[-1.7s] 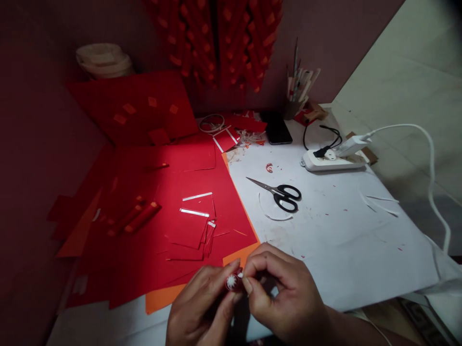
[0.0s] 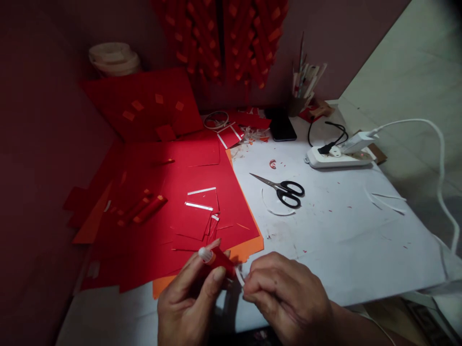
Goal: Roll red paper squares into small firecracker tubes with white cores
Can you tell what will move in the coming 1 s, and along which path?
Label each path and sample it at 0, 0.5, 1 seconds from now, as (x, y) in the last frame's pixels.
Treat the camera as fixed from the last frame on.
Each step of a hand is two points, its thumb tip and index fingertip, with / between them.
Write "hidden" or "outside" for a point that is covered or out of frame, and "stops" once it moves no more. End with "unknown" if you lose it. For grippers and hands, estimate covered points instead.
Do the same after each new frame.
red paper tube with orange bands and white core: (219, 261) (209, 257) (220, 253)
left hand: (223, 265)/(218, 250) (209, 253)/(206, 240) (222, 248)/(218, 240)
right hand: (259, 287)/(249, 297) (266, 258)/(260, 252) (236, 279)/(233, 264)

